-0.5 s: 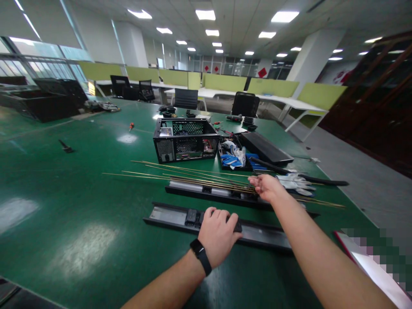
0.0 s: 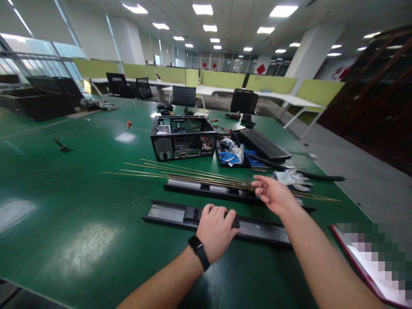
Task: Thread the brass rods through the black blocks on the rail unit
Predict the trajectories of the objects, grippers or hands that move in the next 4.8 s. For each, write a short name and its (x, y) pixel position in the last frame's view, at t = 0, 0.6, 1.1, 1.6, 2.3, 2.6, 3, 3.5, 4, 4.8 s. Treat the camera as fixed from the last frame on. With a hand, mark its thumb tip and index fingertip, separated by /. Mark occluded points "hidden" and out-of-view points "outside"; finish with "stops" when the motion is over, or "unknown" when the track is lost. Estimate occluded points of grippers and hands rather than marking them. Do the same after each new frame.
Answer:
short rail unit with four black blocks: (216, 225) (218, 223) (221, 224) (219, 224) (214, 236) (211, 244) (206, 254) (186, 272) (194, 206) (219, 187)
long rail unit with brass rods: (232, 192) (232, 192) (232, 192) (232, 192) (232, 192) (236, 193) (236, 202) (233, 220) (227, 232) (224, 236)
left hand: (241, 231)/(236, 215) (240, 238)/(237, 206) (225, 233)/(223, 207) (223, 240)/(221, 213) (214, 253)/(213, 227) (210, 265)/(210, 234) (204, 278)/(206, 244) (180, 302)/(189, 259) (184, 227)/(185, 192) (219, 197)/(216, 182)
right hand: (258, 177)/(256, 177) (265, 222)/(267, 211) (240, 229)/(238, 212) (253, 227)/(256, 210) (243, 203)/(245, 184) (232, 199)/(234, 182) (232, 210)/(234, 195) (235, 233)/(234, 211) (236, 235)/(237, 226) (236, 254)/(231, 231)

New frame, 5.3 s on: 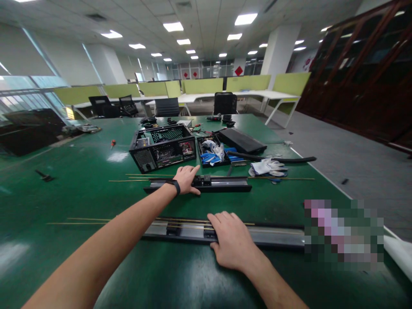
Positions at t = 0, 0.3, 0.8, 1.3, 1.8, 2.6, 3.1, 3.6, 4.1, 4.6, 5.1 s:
long rail unit with brass rods: (210, 233) (212, 227) (208, 221) (208, 217) (208, 216) (209, 215) (210, 215) (211, 213) (211, 215) stops
thin brass rod: (171, 222) (171, 222) (171, 222) (171, 222) (166, 208) (171, 207) (173, 207) (176, 204) (185, 209) (196, 212) hidden
left hand: (199, 193)/(200, 167) (204, 198)/(201, 174) (204, 218)/(201, 204) (205, 215)/(201, 206) (204, 215)/(201, 203) (205, 216)/(201, 200) (204, 218)/(202, 202) (205, 218)/(203, 202) (205, 219)/(202, 203) stops
right hand: (213, 242)/(209, 220) (213, 232)/(209, 206) (217, 226)/(217, 198) (236, 218)/(235, 210) (240, 205)/(238, 217) (242, 202)/(244, 211) (241, 202)/(243, 211) (237, 204)/(238, 212) (250, 203)/(252, 210) (266, 203)/(265, 208) unknown

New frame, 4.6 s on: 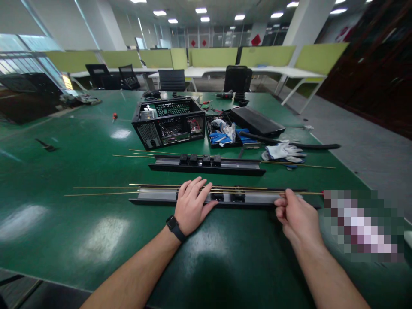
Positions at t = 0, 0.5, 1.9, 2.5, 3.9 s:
thin brass rod: (209, 192) hidden (169, 191) (167, 191) (205, 192)

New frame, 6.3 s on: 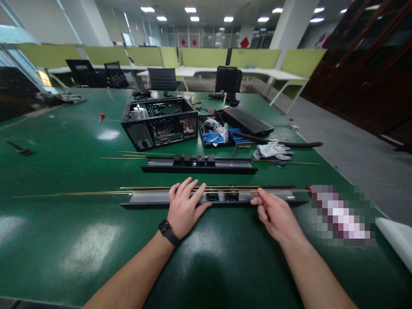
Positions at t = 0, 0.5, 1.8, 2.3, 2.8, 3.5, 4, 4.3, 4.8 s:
thin brass rod: (167, 193) (202, 193) (165, 194) (187, 192) (205, 191) (177, 194) stops
small black block: (232, 196) (232, 196) (232, 196) (232, 196) (232, 196) (234, 197) (236, 197) (236, 197) (243, 197)
right hand: (257, 187)/(256, 194) (299, 188)/(299, 192) (253, 188)/(250, 194) unknown

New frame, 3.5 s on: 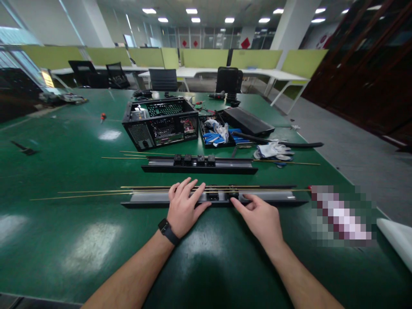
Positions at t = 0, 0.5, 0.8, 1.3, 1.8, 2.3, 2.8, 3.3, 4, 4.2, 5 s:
thin brass rod: (177, 193) (177, 193) (177, 193) (177, 193) (178, 192) (211, 190) (180, 191) (185, 192) (179, 191) stops
small black block: (233, 196) (235, 196) (236, 196) (243, 196) (253, 195) (253, 195) (253, 195) (253, 195) (253, 195) (252, 195) (243, 194)
right hand: (233, 197)/(241, 197) (232, 195)/(238, 203) (233, 194)/(238, 203) (239, 194)/(247, 204) (258, 188)/(260, 199) (304, 187)/(304, 190) (268, 185)/(267, 193) (275, 185)/(277, 191) (264, 186)/(265, 197) (264, 185)/(264, 196) (260, 186)/(258, 194)

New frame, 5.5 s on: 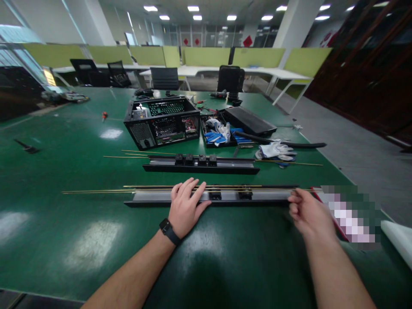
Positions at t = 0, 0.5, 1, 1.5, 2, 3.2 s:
thin brass rod: (184, 192) (187, 192) (177, 191) (208, 191) hidden (174, 191)

